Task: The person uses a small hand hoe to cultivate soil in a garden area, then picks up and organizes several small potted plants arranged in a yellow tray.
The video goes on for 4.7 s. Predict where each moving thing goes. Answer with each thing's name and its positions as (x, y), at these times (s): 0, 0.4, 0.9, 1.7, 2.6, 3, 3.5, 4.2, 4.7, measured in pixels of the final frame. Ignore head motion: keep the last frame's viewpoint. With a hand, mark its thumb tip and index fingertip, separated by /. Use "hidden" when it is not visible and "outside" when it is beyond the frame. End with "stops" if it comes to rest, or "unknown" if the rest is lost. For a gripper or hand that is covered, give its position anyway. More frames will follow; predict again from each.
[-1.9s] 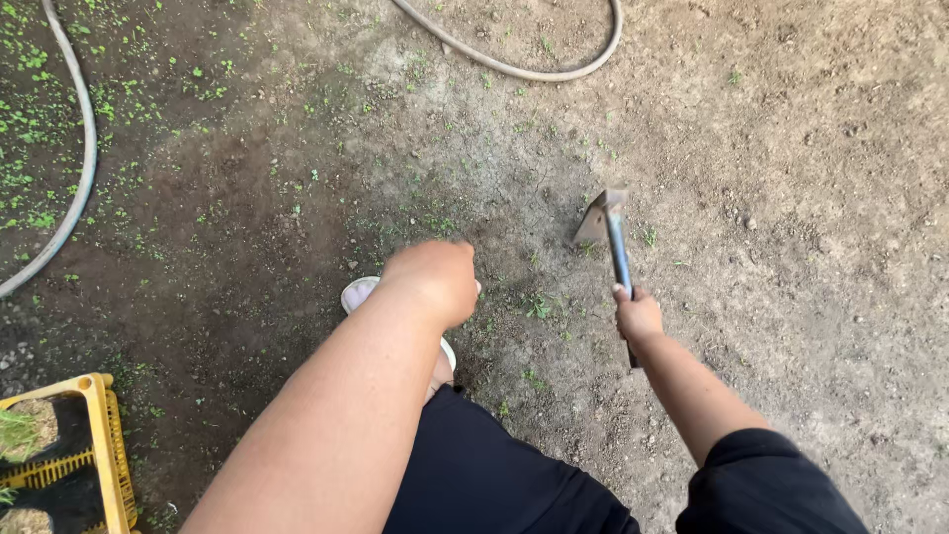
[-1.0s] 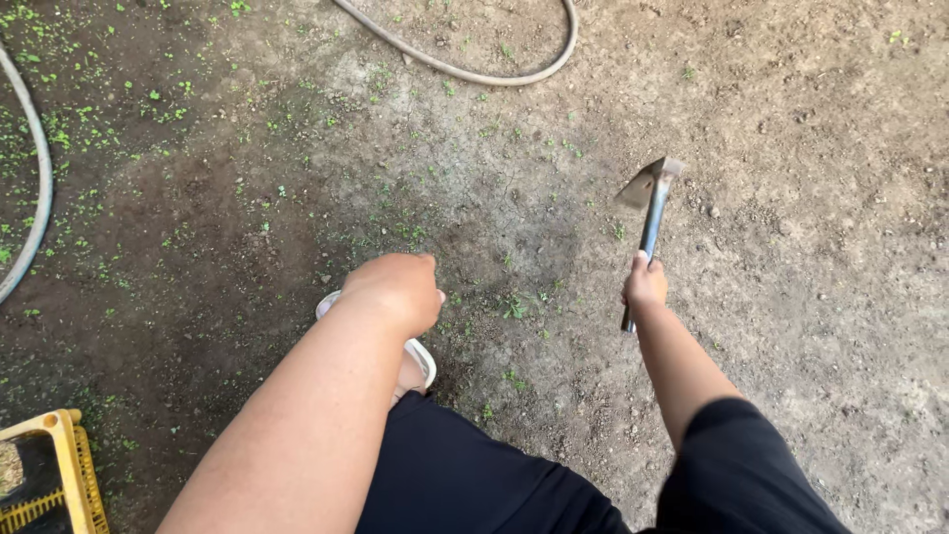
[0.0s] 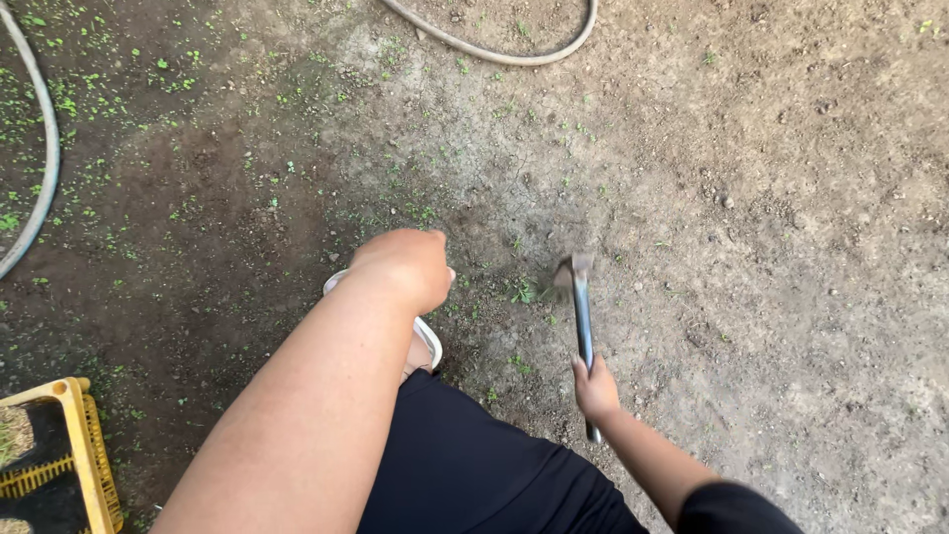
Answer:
small metal hand hoe with dark handle: (584, 326) (587, 263) (561, 301) (550, 335) (535, 408) (551, 376) (562, 357) (511, 314) (509, 321)
left hand: (445, 275)/(430, 254) (443, 283)/(428, 266) (416, 300)/(409, 280) (401, 320)/(390, 309) (382, 332)/(363, 315) (369, 332)/(356, 314) (381, 327)/(364, 310) (372, 328)/(359, 305) (364, 330)/(353, 311)
right hand: (578, 351)/(585, 364) (576, 297)/(581, 308) (563, 335)/(574, 332) (562, 365)/(572, 372) (559, 426)/(567, 421) (579, 410)/(589, 413) (585, 391)/(589, 390) (531, 349)/(543, 361) (530, 349)/(542, 353)

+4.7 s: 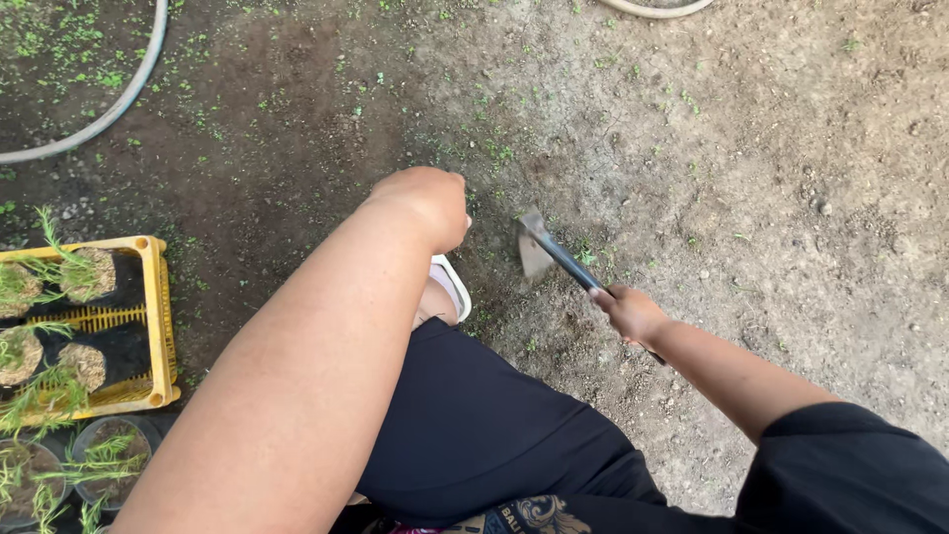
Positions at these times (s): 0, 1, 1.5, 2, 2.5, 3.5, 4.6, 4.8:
small metal hand hoe with dark handle: (574, 268) (482, 82) (522, 182) (496, 65) (510, 156) (530, 201) (546, 136) (561, 72)
left hand: (463, 224)/(451, 206) (431, 213)/(432, 205) (430, 201)/(432, 198) (427, 199)/(427, 192) (422, 193)/(422, 188) (428, 190)/(425, 186) (425, 188)/(428, 184) (419, 188)/(423, 186)
right hand: (591, 298)/(598, 308) (499, 118)/(505, 137) (528, 208)/(540, 215) (504, 101)/(518, 121) (515, 184)/(527, 181) (538, 233)/(551, 236) (547, 167)/(549, 187) (558, 108)/(556, 129)

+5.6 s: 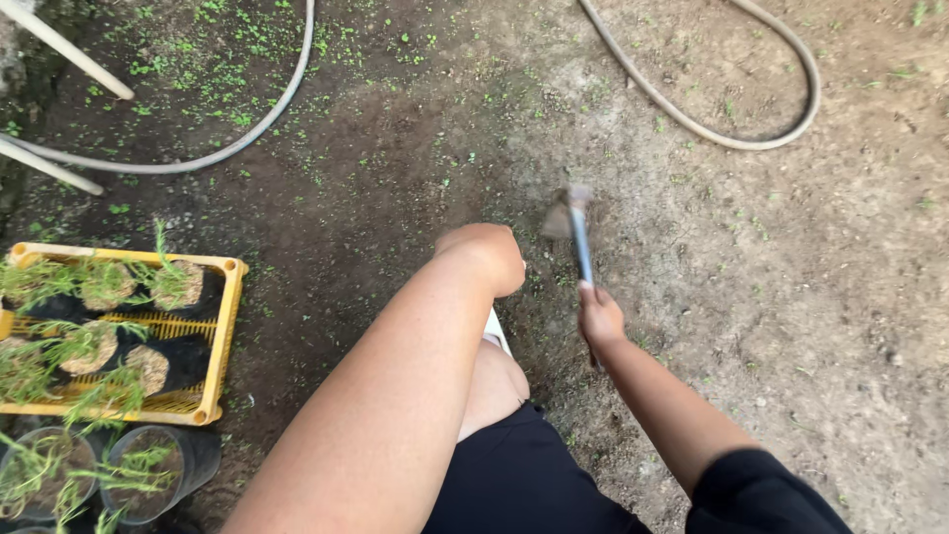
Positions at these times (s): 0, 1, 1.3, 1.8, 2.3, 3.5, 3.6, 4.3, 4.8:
small metal hand hoe with dark handle: (583, 255) (563, 277) (547, 281) (578, 277) (590, 306) (576, 281) (583, 273) (636, 182) (653, 229)
left hand: (507, 270)/(498, 267) (486, 278)/(483, 274) (485, 280)/(482, 274) (489, 282)/(489, 280) (497, 274)/(496, 271) (535, 267)/(515, 257) (545, 268)/(523, 260) (564, 265)/(542, 247) (577, 265)/(554, 249)
right hand: (583, 285)/(581, 301) (578, 304)/(577, 325) (561, 305)/(568, 314) (589, 308)/(585, 323) (601, 337)/(598, 352) (578, 314)/(578, 329) (582, 305)/(583, 321) (628, 218)/(621, 234) (647, 270)/(634, 287)

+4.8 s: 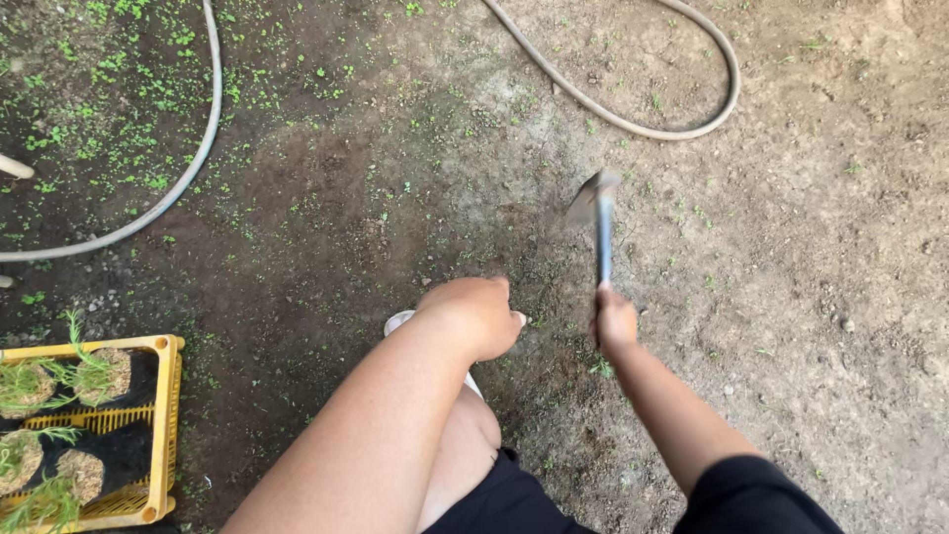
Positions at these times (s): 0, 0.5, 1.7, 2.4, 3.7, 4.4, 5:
small metal hand hoe with dark handle: (605, 243) (668, 224) (635, 250) (622, 222) (723, 268) (712, 267) (755, 298)
left hand: (517, 319)/(494, 300) (520, 317)/(498, 300) (542, 318)/(518, 300) (539, 318)/(515, 301) (551, 321)/(529, 297) (548, 318)/(529, 293) (533, 320)/(515, 299)
right hand: (605, 286)/(595, 305) (661, 254)/(656, 273) (631, 291)/(624, 309) (616, 259)/(616, 280) (708, 299)/(690, 322) (699, 303)/(694, 323) (731, 326)/(718, 349)

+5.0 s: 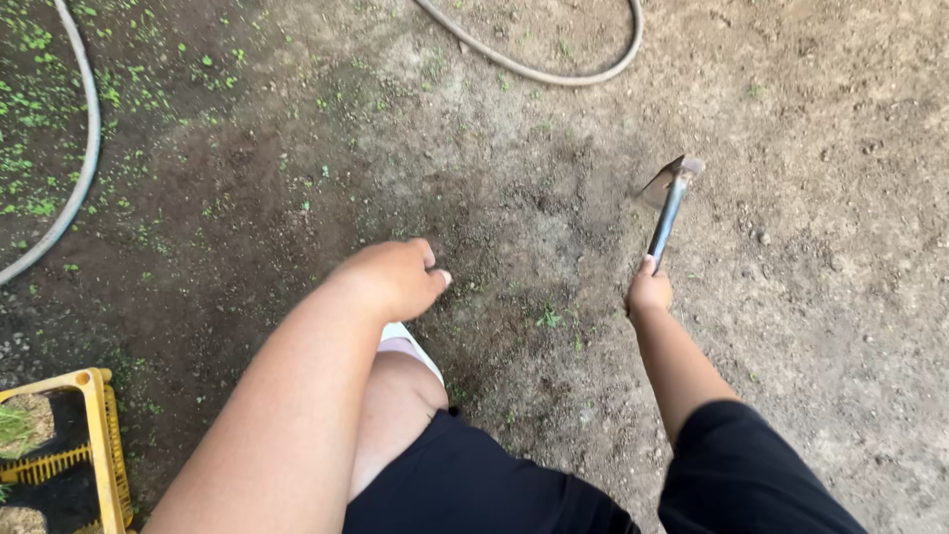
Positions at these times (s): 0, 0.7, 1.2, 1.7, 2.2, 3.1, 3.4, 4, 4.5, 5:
small metal hand hoe with dark handle: (666, 221) (622, 298) (663, 316) (615, 370) (613, 384) (653, 348) (668, 362) (617, 354) (531, 272) (429, 266)
left hand: (443, 279)/(425, 263) (451, 288)/(433, 272) (457, 289)/(440, 275) (460, 285)/(442, 271) (465, 287)/(440, 277) (462, 285)/(443, 269) (462, 284)/(443, 269) (459, 287)/(442, 274) (349, 233)/(339, 212) (294, 279)/(288, 258)
right hand: (648, 252)/(641, 275) (621, 341)/(619, 363) (645, 354)/(636, 375) (609, 413)/(604, 435) (615, 425)/(615, 446) (635, 391)/(631, 410) (652, 401)/(646, 421) (611, 395)/(616, 415) (532, 316)/(543, 334) (451, 296)/(471, 286)

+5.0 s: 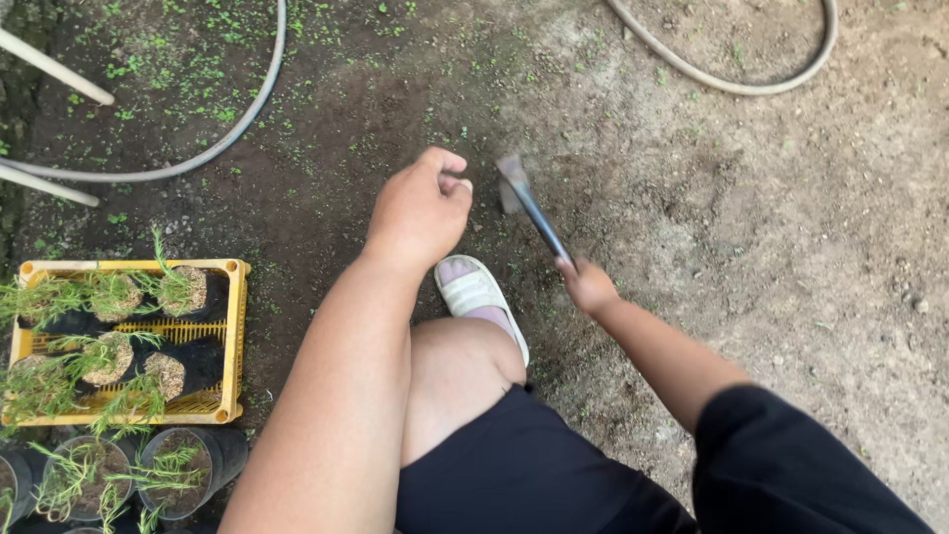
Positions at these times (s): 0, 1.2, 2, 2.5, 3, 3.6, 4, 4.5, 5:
small metal hand hoe with dark handle: (543, 225) (544, 138) (508, 99) (519, 39) (544, 116) (503, 120) (477, 115) (447, 142) (462, 119)
left hand: (462, 186)/(457, 167) (403, 275)/(399, 260) (400, 291)/(399, 282) (456, 307)/(463, 298) (458, 317)/(463, 301) (456, 323)/(461, 301) (463, 320)/(466, 300) stops
right hand: (559, 258)/(576, 255) (561, 169)/(570, 192) (517, 137)/(521, 152) (533, 71)/(527, 91) (551, 150)/(552, 170) (513, 151)/(533, 148) (492, 152)/(498, 173) (465, 166)/(479, 172) (480, 156)/(487, 176)

